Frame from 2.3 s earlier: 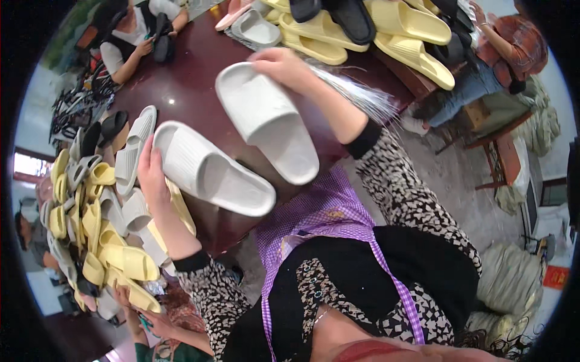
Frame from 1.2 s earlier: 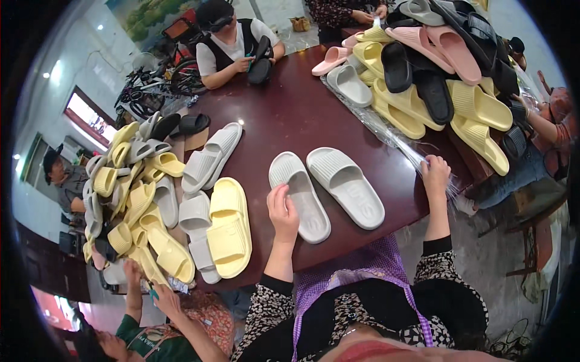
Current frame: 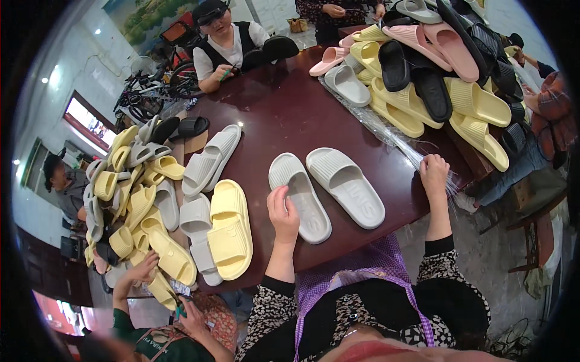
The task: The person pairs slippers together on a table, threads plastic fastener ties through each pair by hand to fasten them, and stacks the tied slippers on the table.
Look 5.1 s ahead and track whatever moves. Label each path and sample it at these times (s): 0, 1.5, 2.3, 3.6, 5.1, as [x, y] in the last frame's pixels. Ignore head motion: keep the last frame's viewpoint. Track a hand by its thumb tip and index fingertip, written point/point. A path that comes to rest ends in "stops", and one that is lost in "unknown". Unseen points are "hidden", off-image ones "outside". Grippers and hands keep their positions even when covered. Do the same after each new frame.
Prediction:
thin plastic fastener tie: hidden [412, 176] [397, 159] [368, 164] [322, 190]
right hand: [425, 162]/[426, 162] [417, 181]/[420, 180] [396, 155]/[400, 150] [377, 186]/[372, 180] [356, 185]/[343, 177]

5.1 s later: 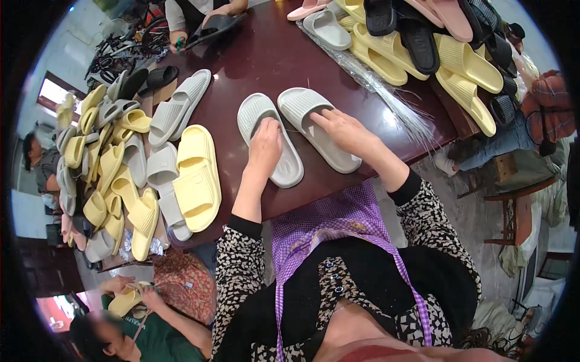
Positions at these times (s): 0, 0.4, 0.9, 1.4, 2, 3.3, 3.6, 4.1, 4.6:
light grey slipper: [269, 138] [269, 138] [269, 138] [270, 142] [272, 142] [281, 159] stops
thin plastic fastener tie: [295, 131] [295, 127] [299, 80] [265, 101] [290, 87] [295, 90] stops
left hand: [278, 128]/[278, 125] [276, 129]/[276, 122] [281, 130]/[282, 119] [281, 135]/[281, 125] [280, 133]/[278, 119] [291, 91]/[293, 92] [290, 88]/[293, 90] [288, 91]/[292, 94] [288, 92]/[291, 96]
right hand: [331, 127]/[317, 118] [330, 85]/[327, 82] [304, 83]/[307, 82] [268, 99]/[262, 101] [301, 74]/[301, 74] [301, 91]/[298, 88] [301, 94]/[299, 92] stops

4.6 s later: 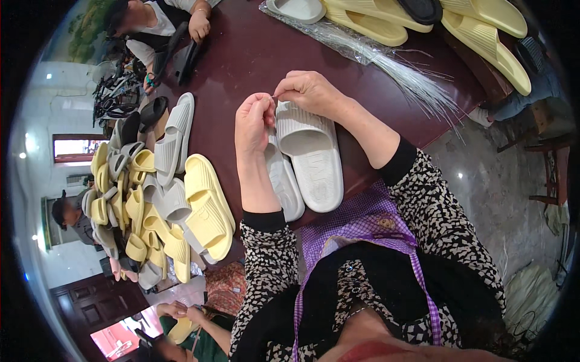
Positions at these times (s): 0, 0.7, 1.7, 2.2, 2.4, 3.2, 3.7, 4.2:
light grey slipper: [281, 176] [281, 176] [281, 176] [281, 176] [275, 156] outside hidden hidden
light grey slipper: [309, 151] [309, 151] [309, 151] [316, 144] [307, 134] outside hidden hidden
thin plastic fastener tie: [274, 97] [273, 97] [271, 98] [269, 98] [253, 99] hidden hidden hidden
left hand: [266, 97]/[271, 100] [268, 96]/[270, 97] [208, 133]/[204, 130] [234, 135]/[233, 131] [237, 134]/[237, 130] [231, 140]/[233, 134] [234, 137]/[235, 129] [242, 133]/[246, 127]
right hand: [283, 97]/[280, 94] [281, 99]/[280, 96] [292, 70]/[289, 62] [298, 161]/[309, 149] [283, 142]/[297, 132] outside [298, 14]/[285, 1] [278, 127]/[269, 125]

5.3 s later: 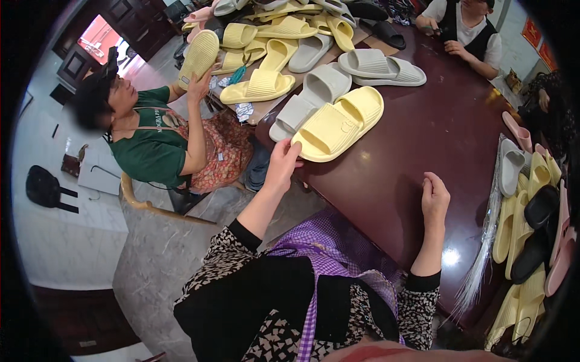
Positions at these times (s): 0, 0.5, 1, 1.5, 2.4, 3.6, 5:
yellow slipper: [330, 129] [329, 129] [350, 136] [379, 167] [397, 177] [412, 184] [412, 184]
yellow slipper: [353, 112] [351, 111] [376, 119] [417, 163] [432, 199] [440, 211] [440, 211]
left hand: [298, 145]/[295, 139] [307, 146]/[306, 137] [315, 162]/[321, 137] [340, 168]/[345, 155] [404, 119]/[408, 113] [404, 200]/[413, 196] [446, 274]/[455, 274]
right hand: [429, 179]/[428, 174] [428, 179]/[428, 173] [429, 174]/[429, 167] [453, 173]/[447, 173] [465, 167]/[462, 162] [466, 284]/[469, 285] [440, 301]/[445, 303]

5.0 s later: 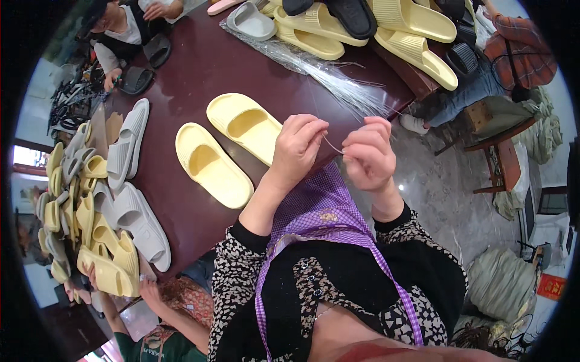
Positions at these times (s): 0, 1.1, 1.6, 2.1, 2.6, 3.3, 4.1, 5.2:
thin plastic fastener tie: [333, 147] [276, 145] [244, 159] [262, 141] [279, 125] [291, 173] [239, 137] [191, 123]
left hand: [321, 134]/[323, 124] [303, 149]/[310, 150] [225, 144]/[240, 139] [264, 148]/[277, 148] [278, 160]/[288, 163] [273, 189]/[271, 186] [234, 144]/[233, 145] [231, 144]/[226, 145]
right hand: [346, 152]/[348, 148] [313, 72]/[310, 68] [315, 70]/[315, 67] [268, 140]/[262, 139] [279, 118]/[277, 122] [285, 122]/[287, 121] [249, 87]/[251, 86] [197, 122]/[197, 122]

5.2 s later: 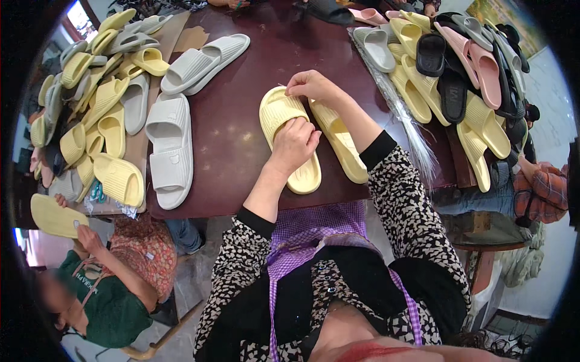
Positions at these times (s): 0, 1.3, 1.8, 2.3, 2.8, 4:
yellow slipper: [289, 138] [304, 148] stops
thin plastic fastener tie: [288, 91] [333, 86] [336, 93] [330, 94] stops
left hand: [317, 133]/[312, 131] [328, 89]/[326, 80] [323, 91]/[322, 88] [324, 90]/[324, 91] [328, 92]/[329, 92] [329, 95]/[331, 96]
right hand: [290, 93]/[288, 94] [332, 91]/[331, 90] [346, 91]/[345, 89] [338, 102]/[336, 100] unknown

